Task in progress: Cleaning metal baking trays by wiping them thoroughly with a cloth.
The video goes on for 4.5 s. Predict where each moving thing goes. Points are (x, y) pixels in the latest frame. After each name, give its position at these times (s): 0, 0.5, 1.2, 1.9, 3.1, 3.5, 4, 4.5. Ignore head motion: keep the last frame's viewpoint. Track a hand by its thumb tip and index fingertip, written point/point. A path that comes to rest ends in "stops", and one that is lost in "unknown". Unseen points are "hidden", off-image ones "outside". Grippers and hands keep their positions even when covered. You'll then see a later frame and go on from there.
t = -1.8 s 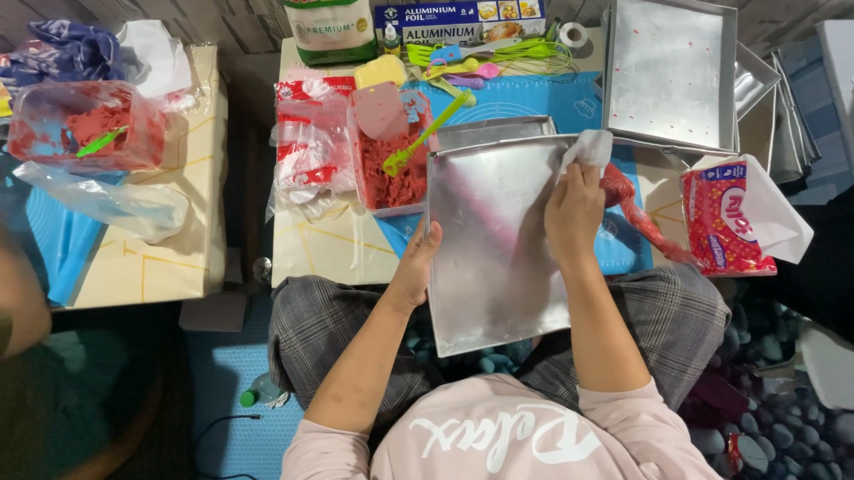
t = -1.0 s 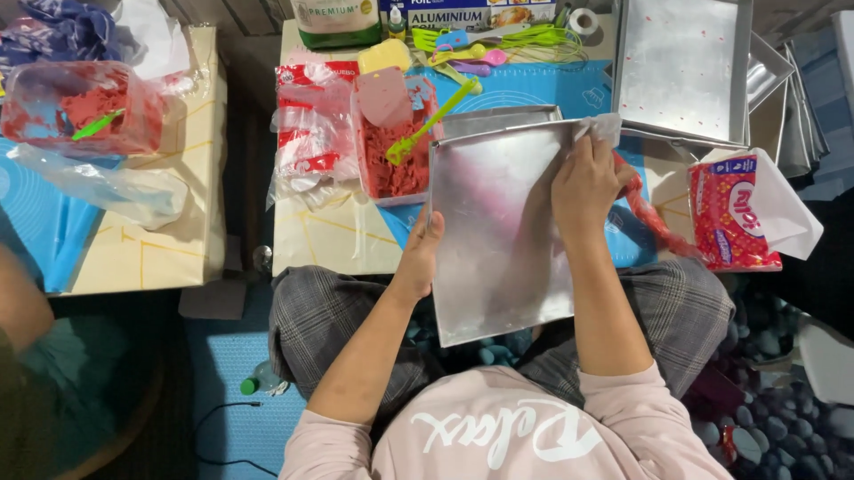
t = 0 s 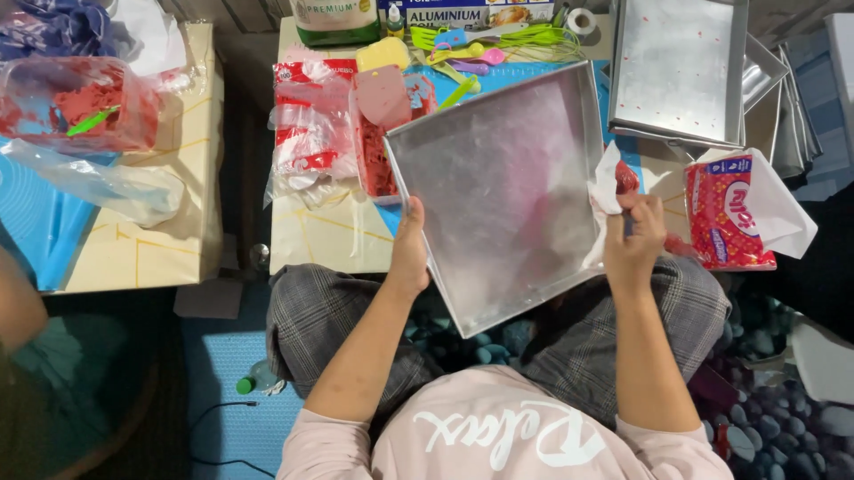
white wiping tissue: (608, 193) (686, 220) (659, 253) (630, 187) (424, 267) (421, 243) (416, 236) (437, 226)
rectangular metal baking tray: (500, 197) (522, 207) (587, 249) (570, 221) (637, 286) stops
rectangular metal baking tray: (678, 64) (678, 64) (678, 64) (678, 64) (704, 59) (718, 57) (605, 154) (540, 196)
left hand: (415, 204)/(417, 188) (412, 204)/(417, 192) (502, 253)/(490, 261) (468, 234)/(460, 260) (416, 222)/(419, 262) (414, 223)/(417, 224) (406, 199)/(411, 225) (405, 186)/(412, 201)
right hand: (616, 211)/(611, 204) (708, 218)/(716, 214) (645, 225)/(654, 215) (628, 169)/(631, 163) (639, 120)/(641, 119) (661, 103)/(662, 106) (552, 259)/(550, 254) (502, 290)/(496, 286)

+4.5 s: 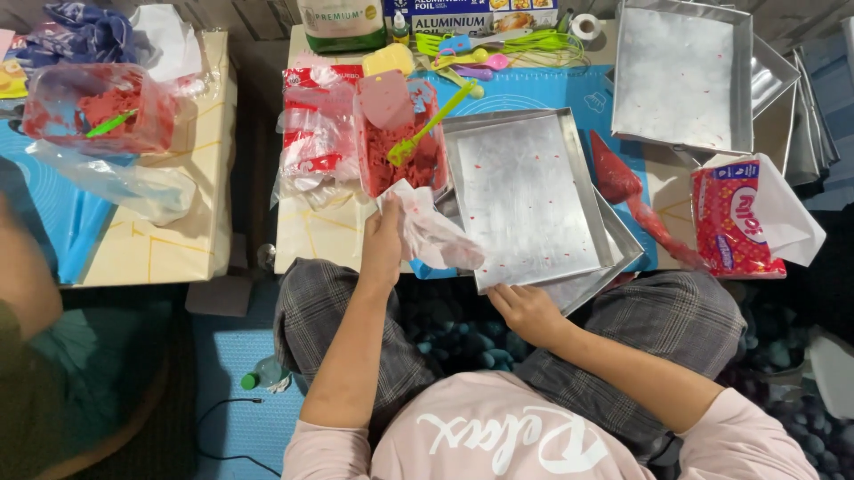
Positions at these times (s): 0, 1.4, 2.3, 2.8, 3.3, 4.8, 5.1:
white wiping tissue: (430, 231) (538, 159) (534, 141) (479, 185) (531, 140) (514, 188) (481, 212)
rectangular metal baking tray: (526, 200) (537, 205) (528, 202) (530, 202) (530, 211) (493, 175) (491, 167)
left hand: (396, 192)/(405, 206) (486, 220)/(480, 204) (486, 214)/(484, 183) (475, 210)/(474, 187) (477, 220)/(480, 195) (429, 187)/(430, 158) (422, 188)/(425, 160)
right hand: (495, 293)/(490, 290) (560, 175)/(556, 158) (548, 161)/(541, 146) (494, 203)/(486, 200) (543, 152)/(542, 154) (534, 191)/(526, 197) (489, 230)/(483, 231)

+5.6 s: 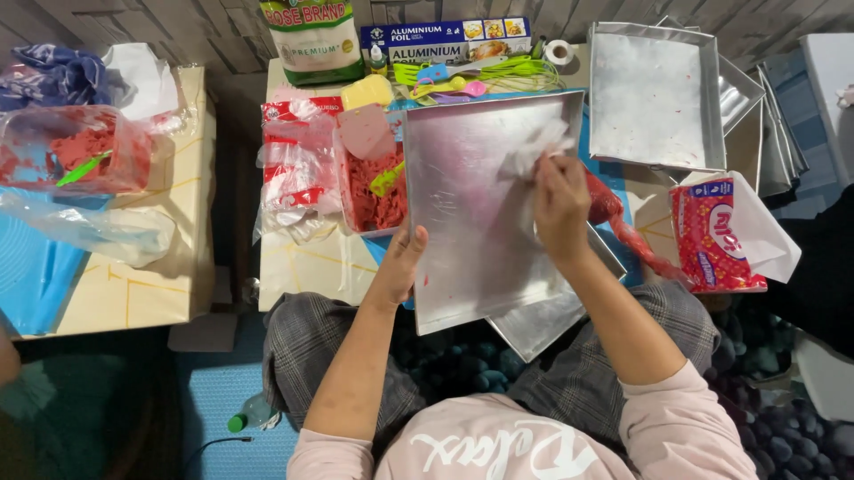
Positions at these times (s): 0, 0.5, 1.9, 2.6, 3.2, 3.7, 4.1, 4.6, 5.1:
white wiping tissue: (539, 148) (526, 160) (448, 229) (458, 253) (465, 237) (476, 256) (492, 243) (506, 222) (523, 199)
rectangular metal baking tray: (491, 208) (493, 210) (471, 183) (481, 169) (494, 175) (478, 165) (454, 158) (438, 165) (451, 168)
left hand: (422, 227)/(428, 197) (425, 229)/(435, 202) (396, 215)/(411, 193) (413, 188)/(417, 160) (417, 189)/(425, 165) (407, 189)/(410, 163) (388, 206)/(386, 179) (380, 207)/(379, 173) (390, 209)/(390, 176)
right hand: (541, 167)/(536, 162) (527, 181)/(522, 164) (466, 246)/(447, 235) (445, 272)/(421, 271) (444, 257)/(434, 253) (440, 287)/(439, 290) (489, 259)/(477, 261) (508, 240)/(498, 240) (517, 220)/(513, 222)

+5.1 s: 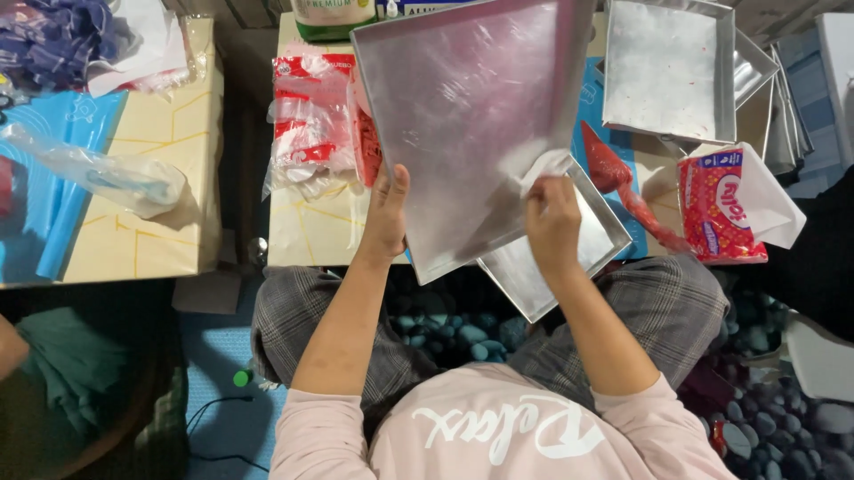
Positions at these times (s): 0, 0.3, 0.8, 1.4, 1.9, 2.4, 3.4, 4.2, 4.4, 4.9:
white wiping tissue: (543, 169) (544, 169) (600, 68) (559, 100) (505, 108) (599, 80) (534, 209) (440, 306) (492, 224) (437, 262)
rectangular metal baking tray: (472, 131) (465, 128) (512, 165) (518, 170) (519, 172) (493, 162) (443, 132) (449, 124) (433, 122) (423, 117)
left hand: (408, 170)/(407, 137) (402, 171)/(405, 139) (432, 188)/(450, 165) (440, 181)/(449, 156) (438, 183)/(448, 166) (413, 174)/(429, 157) (369, 168)/(375, 141) (389, 181)/(390, 160) (379, 182)/(379, 162) (370, 174)/(364, 151)
right hand: (535, 192)/(531, 193) (546, 190)/(536, 193) (612, 78)/(601, 80) (561, 127)/(551, 128) (508, 133)/(488, 137) (598, 117)/(588, 107) (535, 223)/(526, 223) (452, 283)/(456, 296) (525, 210)/(515, 206) (464, 259)/(459, 248)

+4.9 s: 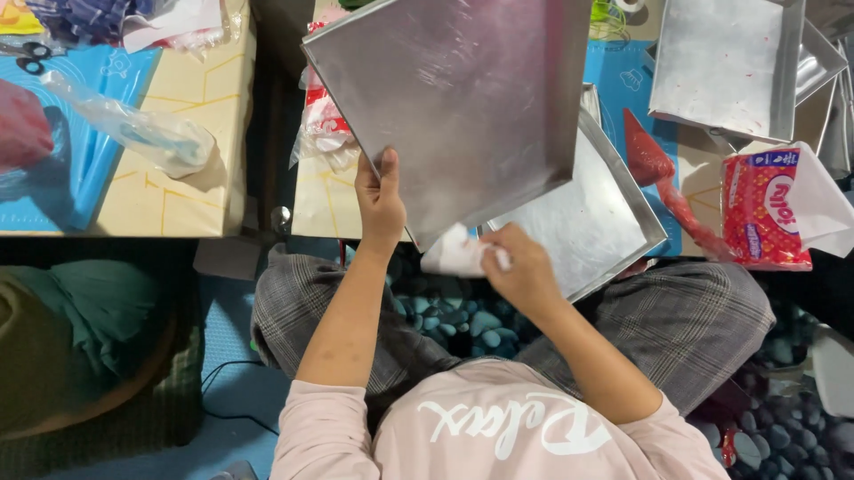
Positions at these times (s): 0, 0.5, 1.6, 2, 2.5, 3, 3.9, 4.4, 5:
white wiping tissue: (456, 253) (467, 233) (596, 233) (526, 226) (517, 278) (629, 234) (814, 365) (618, 228) (676, 253)
rectangular metal baking tray: (576, 220) (576, 220) (576, 220) (576, 220) (576, 220) (572, 217) (606, 325) (577, 161) (577, 263)
rectangular metal baking tray: (451, 100) (481, 105) (459, 124) (429, 107) (458, 107) (415, 102) (302, 97) (408, 102) (572, 197)
left hand: (392, 159)/(388, 133) (409, 166)/(412, 145) (398, 147)/(390, 123) (373, 136)/(363, 115) (396, 136)/(390, 120) (346, 125)/(342, 113) (235, 145)/(244, 134) (326, 129)/(327, 122) (509, 168)/(497, 175)
right hand: (484, 252)/(480, 241) (447, 254)/(453, 262) (655, 218)/(640, 211) (532, 251)/(525, 238) (543, 281)/(530, 285) (624, 200)/(633, 194) (679, 363)/(679, 341) (630, 184)/(627, 191) (643, 199)/(647, 193)

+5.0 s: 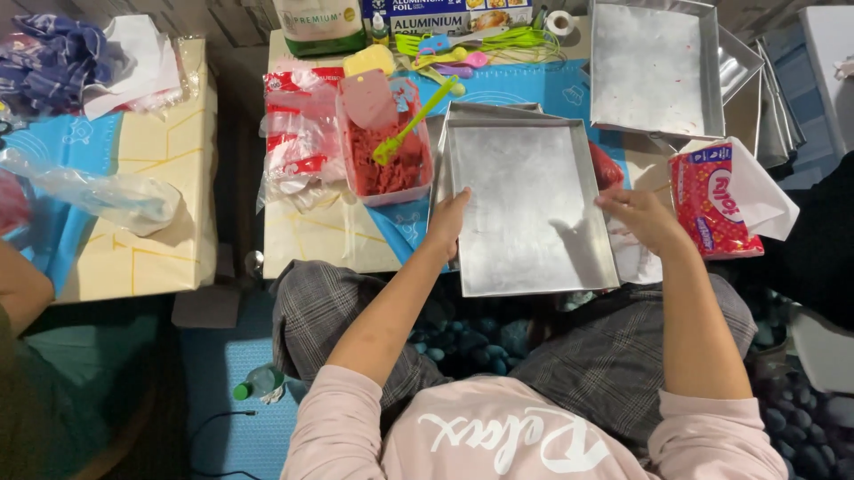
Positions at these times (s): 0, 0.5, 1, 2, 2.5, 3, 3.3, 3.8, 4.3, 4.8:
white wiping tissue: (635, 251) (606, 233) (502, 255) (453, 268) (469, 213) (463, 189) (521, 120) (532, 149) (504, 187) (548, 170)
rectangular metal baking tray: (528, 207) (521, 187) (511, 179) stops
rectangular metal baking tray: (655, 67) (655, 67) (655, 67) (668, 72) (662, 70) (672, 48) (621, 59) (545, 133) (488, 132) (495, 158)
left hand: (471, 186)/(462, 193) (472, 199)/(448, 186) (495, 244)/(493, 215) (460, 256)/(439, 260) (454, 188)/(455, 217) (466, 189)/(464, 176) (509, 153)/(509, 151) (473, 125)/(404, 87) (429, 162)/(429, 154) (435, 165)/(439, 166)
right hand: (598, 203)/(602, 197) (580, 186)/(581, 172) (503, 225)/(500, 196) (652, 135)/(645, 138) (654, 131)/(648, 143) (670, 130)/(668, 136) (638, 156)/(641, 163) (607, 209)/(607, 206) (589, 194)/(619, 166) (593, 135)/(583, 125)

